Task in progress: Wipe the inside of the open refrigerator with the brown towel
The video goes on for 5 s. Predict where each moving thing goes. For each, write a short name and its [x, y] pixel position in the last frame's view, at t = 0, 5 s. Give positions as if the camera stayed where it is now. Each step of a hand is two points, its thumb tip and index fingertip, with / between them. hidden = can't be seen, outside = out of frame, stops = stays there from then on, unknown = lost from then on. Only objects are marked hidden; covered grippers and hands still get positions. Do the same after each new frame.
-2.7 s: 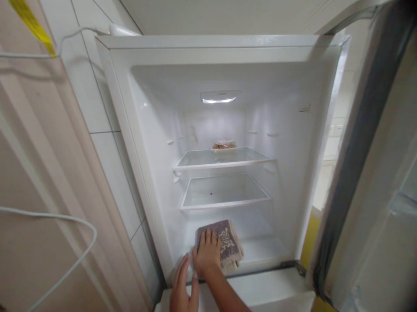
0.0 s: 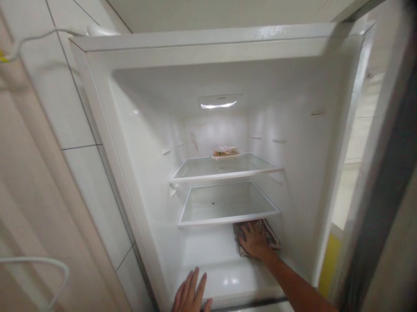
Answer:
brown patterned towel: [256, 237] [234, 256]
right hand: [240, 237]/[242, 226] [219, 268]/[219, 250]

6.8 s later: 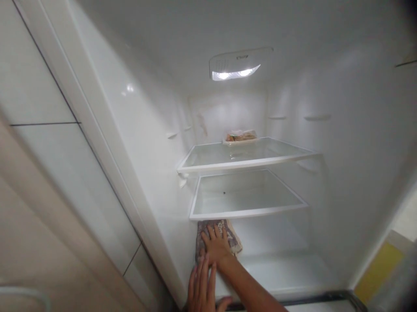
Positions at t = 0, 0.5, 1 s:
brown patterned towel: [218, 240] [216, 233] [215, 226]

